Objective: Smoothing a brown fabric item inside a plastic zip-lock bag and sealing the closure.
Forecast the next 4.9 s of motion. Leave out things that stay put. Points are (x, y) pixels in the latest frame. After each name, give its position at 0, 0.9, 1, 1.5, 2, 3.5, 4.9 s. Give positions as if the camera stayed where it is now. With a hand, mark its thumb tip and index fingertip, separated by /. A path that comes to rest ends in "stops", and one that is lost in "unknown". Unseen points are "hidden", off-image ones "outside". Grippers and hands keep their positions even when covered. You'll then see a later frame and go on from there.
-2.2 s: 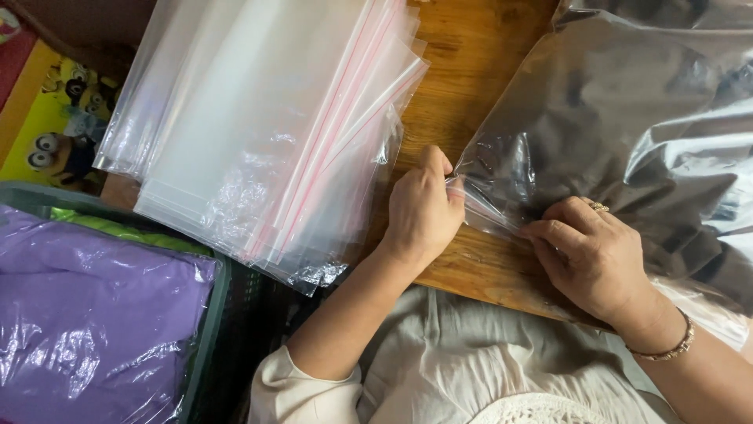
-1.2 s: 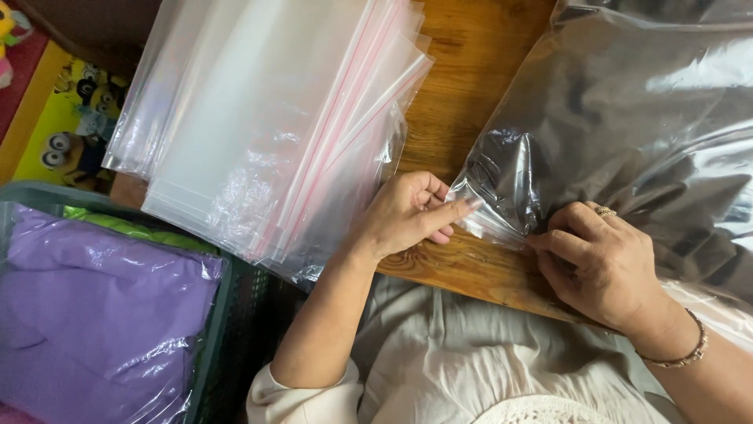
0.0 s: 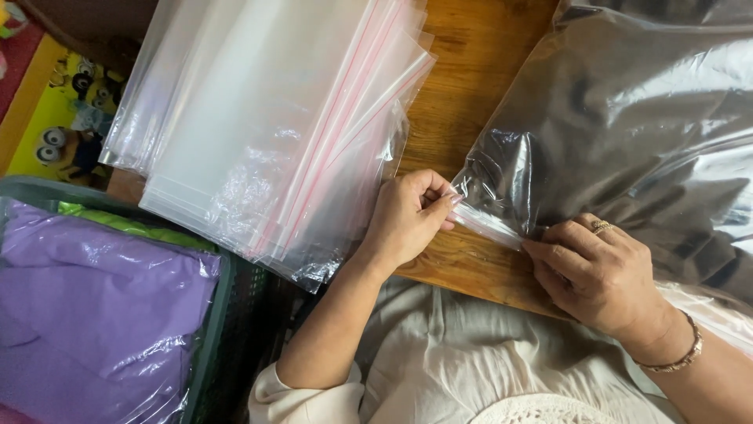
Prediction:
clear zip-lock bag with brown fabric: (659, 146) (655, 145) (655, 146) (656, 149) (649, 149) (727, 143) (748, 159)
left hand: (460, 196)/(455, 204) (460, 202)/(436, 172) (463, 204)/(437, 173) (460, 202)/(432, 168) (444, 202)/(424, 166) (558, 254)/(539, 240) (558, 245)/(551, 250)
right hand: (534, 247)/(526, 245) (526, 250)/(521, 245) (524, 248)/(524, 247) (519, 254)/(516, 240) (481, 234)/(477, 228) (601, 283)/(590, 277) (591, 280)/(580, 257)

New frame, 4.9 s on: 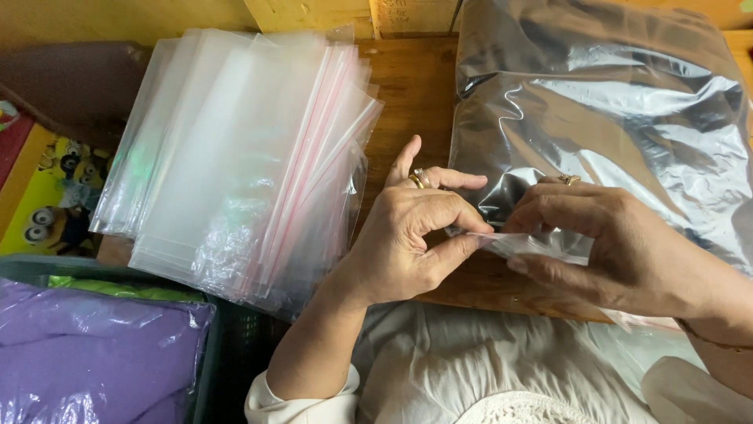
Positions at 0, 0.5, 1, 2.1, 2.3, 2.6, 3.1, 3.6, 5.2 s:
clear zip-lock bag with brown fabric: (602, 147) (608, 142) (609, 142) (626, 148) (628, 149) (632, 150) (622, 155) (617, 158) (606, 162)
left hand: (488, 237)/(481, 242) (485, 249)/(481, 249) (506, 264)/(494, 255) (521, 275)/(526, 254) (530, 259)/(528, 273) (528, 251)/(525, 278) (526, 256)/(513, 279) (508, 262)/(524, 299) (528, 283)/(536, 305)
right hand: (518, 262)/(510, 245) (510, 255)/(509, 255) (506, 260)/(507, 260) (569, 280)/(553, 269) (570, 284)/(553, 274) (571, 288)/(559, 278) (556, 296)/(564, 280) (571, 293)/(570, 280) (575, 306)/(584, 299)

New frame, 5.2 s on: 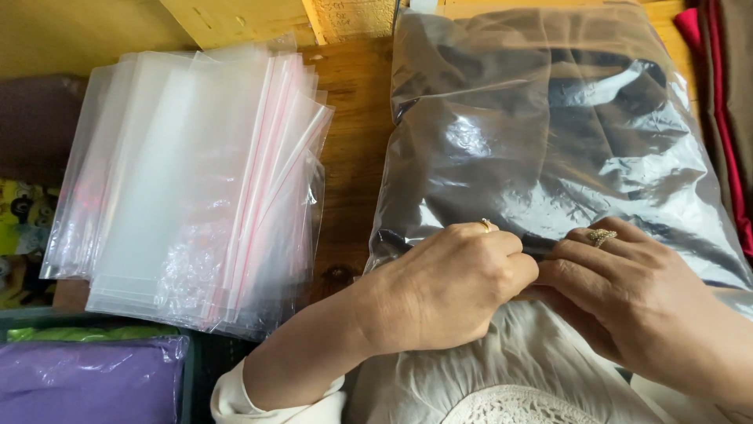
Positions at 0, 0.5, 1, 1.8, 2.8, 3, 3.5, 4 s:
clear zip-lock bag with brown fabric: (544, 144) (526, 143) (520, 146) (448, 142) (376, 184) (411, 178) (524, 155) (551, 177)
left hand: (487, 272)/(497, 293) (451, 259)/(432, 263) (535, 337)/(541, 213) (448, 240)/(434, 246) (368, 280)/(395, 260) (349, 291)/(381, 288) (365, 225)/(377, 227) (355, 203)/(361, 183)
right hand: (533, 289)/(541, 281) (671, 289)/(665, 271) (691, 275)/(685, 257) (589, 167)/(568, 185) (557, 39)/(552, 16) (526, 64)/outside unknown

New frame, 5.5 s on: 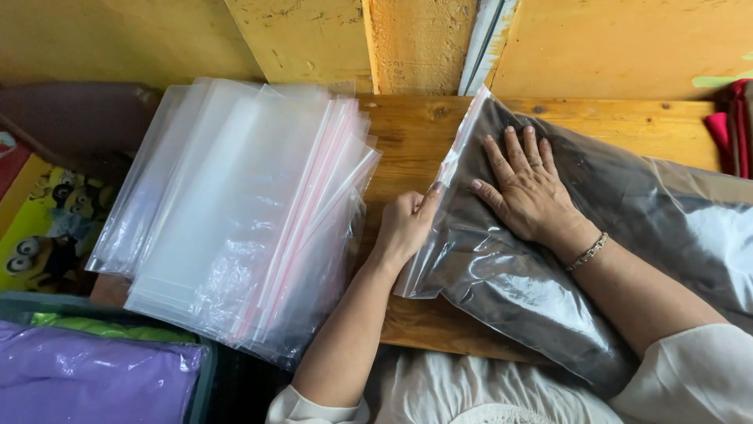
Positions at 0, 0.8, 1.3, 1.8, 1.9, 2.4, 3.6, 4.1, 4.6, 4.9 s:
clear zip-lock bag with brown fabric: (594, 236) (587, 241) (582, 242) (578, 241) (576, 240) (575, 249) (570, 250) stops
left hand: (442, 195)/(430, 226) (446, 208)/(435, 224) (445, 210)/(438, 222) (443, 205)/(440, 215) (444, 202)/(441, 216) (444, 205)/(438, 216) (446, 197)/(432, 219) stops
right hand: (468, 185)/(486, 141) (440, 171)/(419, 166) (450, 186)/(443, 188) (458, 176)/(452, 174) (452, 184)/(446, 180) (459, 172)/(456, 162) (467, 106)/(478, 114) (464, 107)/(480, 113) (465, 108)/(481, 111) (452, 113)/(472, 77)

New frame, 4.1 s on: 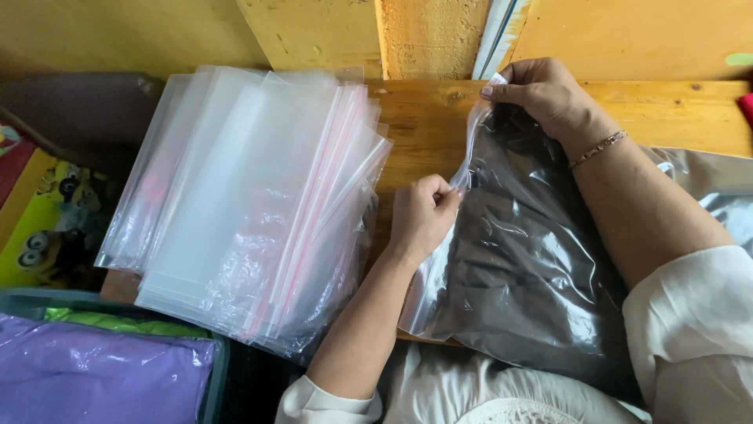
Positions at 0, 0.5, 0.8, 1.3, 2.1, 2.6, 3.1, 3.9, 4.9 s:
left hand: (461, 191)/(451, 209) (461, 188)/(449, 207) (456, 188)/(451, 205) (455, 190)/(457, 196) (435, 259)/(423, 272) (419, 283)/(408, 301) (422, 253)/(414, 270) (434, 272)/(413, 276) (499, 235)/(492, 211)
right hand: (481, 91)/(498, 97) (482, 92)/(499, 95) (468, 98)/(489, 58) (463, 182)/(449, 177) (450, 184)/(445, 178) (455, 166)/(452, 164) (462, 167)/(458, 164) (459, 175)/(457, 169) (503, 209)/(503, 143)

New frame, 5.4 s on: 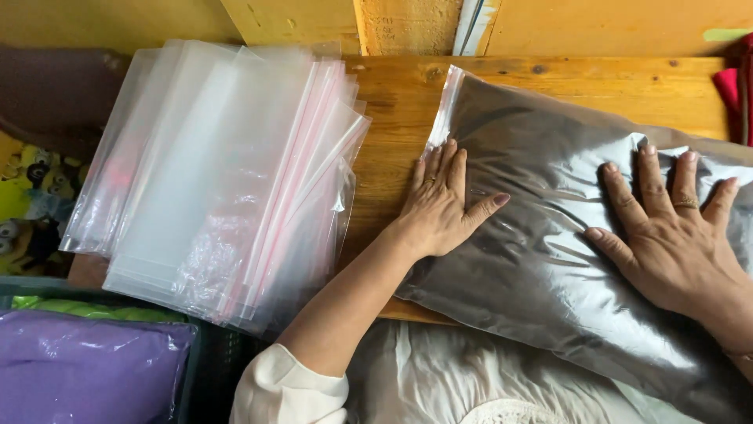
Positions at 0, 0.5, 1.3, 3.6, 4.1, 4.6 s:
clear zip-lock bag with brown fabric: (594, 230) (589, 222) (593, 237) (456, 246) (446, 179) (220, 243)
left hand: (501, 196)/(459, 146) (500, 193)/(459, 146) (530, 99)/(489, 75) (497, 291)/(492, 297) (456, 200)/(470, 214) (11, 288)/outside
right hand: (587, 228)/(607, 163) (580, 229)/(601, 164) (691, 199)/(709, 148) unknown

